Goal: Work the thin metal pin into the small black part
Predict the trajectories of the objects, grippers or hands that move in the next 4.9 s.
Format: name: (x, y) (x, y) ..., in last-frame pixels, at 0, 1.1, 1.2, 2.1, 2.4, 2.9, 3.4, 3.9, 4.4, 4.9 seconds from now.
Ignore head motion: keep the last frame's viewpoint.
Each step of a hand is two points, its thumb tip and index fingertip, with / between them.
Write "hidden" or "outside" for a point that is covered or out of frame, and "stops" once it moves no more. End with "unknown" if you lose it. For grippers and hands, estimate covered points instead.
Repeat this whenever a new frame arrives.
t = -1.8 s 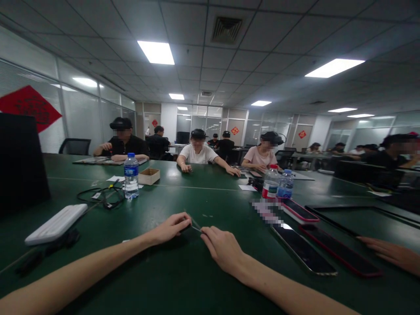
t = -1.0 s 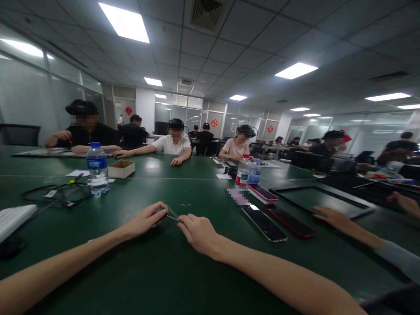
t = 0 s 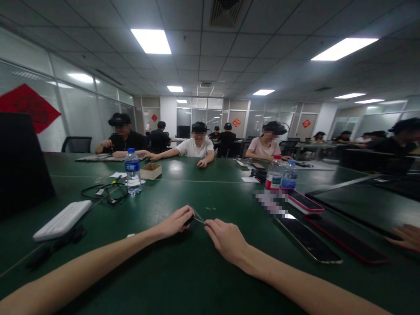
small black plastic part: (189, 220) (189, 220) (188, 222) (187, 227) (185, 228) (187, 223) (190, 223) (185, 226) (186, 225) (186, 222)
thin metal pin tool with black handle: (207, 225) (206, 225) (206, 226) (206, 230) (205, 232) (207, 229) (207, 228) (205, 231) (204, 233) (208, 228)
left hand: (193, 211)/(193, 217) (194, 210)/(192, 218) (193, 212)/(191, 218) (194, 217)/(190, 223) (195, 220)/(192, 224) (194, 215)/(193, 221) (195, 212)/(192, 218) (195, 217)/(192, 223) (195, 217)/(193, 225) (193, 213)/(193, 220)
right hand: (207, 228)/(204, 224) (207, 229)/(203, 225) (207, 230)/(202, 225) (208, 235)/(203, 231) (208, 238)/(203, 234) (209, 231)/(205, 229) (207, 230)/(206, 231) (207, 236)/(205, 234) (207, 236)/(203, 233) (209, 232)/(206, 230)

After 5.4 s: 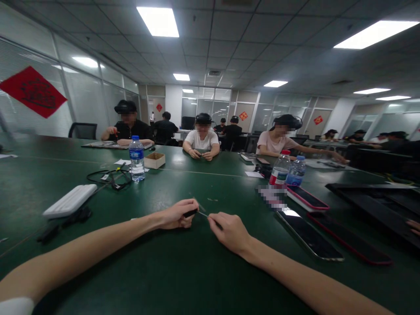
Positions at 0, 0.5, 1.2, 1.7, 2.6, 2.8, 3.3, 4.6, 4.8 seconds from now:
thin metal pin tool with black handle: (210, 218) (210, 218) (210, 219) (210, 219) (203, 234) (200, 231) (212, 220) (210, 221) (209, 222)
right hand: (210, 220)/(207, 219) (212, 220)/(208, 220) (210, 221)/(206, 220) (210, 221)/(207, 221) (204, 236)/(202, 235) (202, 238)/(200, 237) (212, 220)/(209, 221) (211, 224)/(208, 224) (211, 225)/(207, 224)

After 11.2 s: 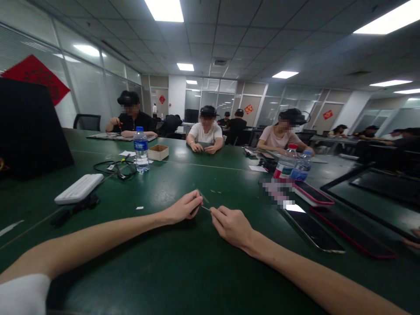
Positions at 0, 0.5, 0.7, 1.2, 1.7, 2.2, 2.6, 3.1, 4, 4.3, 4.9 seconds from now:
small black plastic part: (196, 208) (192, 208) (192, 209) (192, 207) (192, 207) (196, 204) (197, 196) (197, 198) (203, 202) stops
thin metal pin tool with black handle: (212, 211) (211, 212) (211, 212) (211, 211) (211, 213) (211, 213) (216, 209) (217, 208) stops
left hand: (203, 198)/(201, 204) (203, 200)/(205, 203) (203, 201)/(206, 203) (203, 200)/(205, 204) (203, 201)/(204, 205) (202, 195)/(204, 200) (198, 201)/(204, 194) (202, 205)/(202, 195) (203, 205)/(204, 198) stops
right hand: (213, 217)/(209, 213) (213, 217)/(209, 214) (213, 217)/(209, 213) (213, 216)/(209, 213) (212, 218)/(210, 216) (213, 216)/(209, 215) (217, 211)/(214, 210) (218, 210)/(215, 208) stops

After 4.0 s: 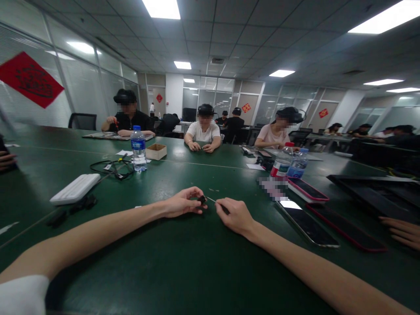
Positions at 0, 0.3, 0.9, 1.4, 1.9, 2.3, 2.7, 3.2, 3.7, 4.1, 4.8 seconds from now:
small black plastic part: (201, 200) (201, 199) (201, 199) (203, 200) (200, 201) (198, 199) (197, 194) (196, 196) (196, 197) (193, 196) (197, 202)

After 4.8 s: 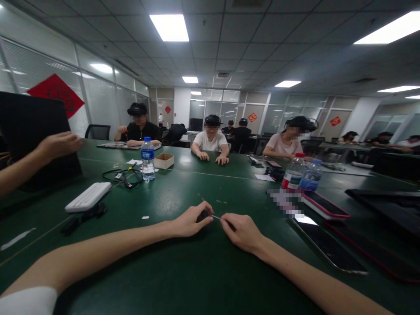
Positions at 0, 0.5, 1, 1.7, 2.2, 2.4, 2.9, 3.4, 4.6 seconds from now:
small black plastic part: (204, 215) (204, 218) (204, 220) (205, 222) (206, 222) (205, 221) (206, 225) stops
left hand: (213, 219)/(213, 214) (213, 219)/(210, 220) (213, 222)/(208, 224) (209, 227)/(208, 222) (213, 224)/(207, 222) (213, 223)/(206, 222) (214, 227)/(206, 225) stops
right hand: (222, 222)/(221, 224) (221, 222)/(223, 226) (221, 224)/(222, 227) (222, 223)/(223, 227) (223, 222)/(223, 224) (223, 224)/(225, 226) (224, 226)/(226, 231) stops

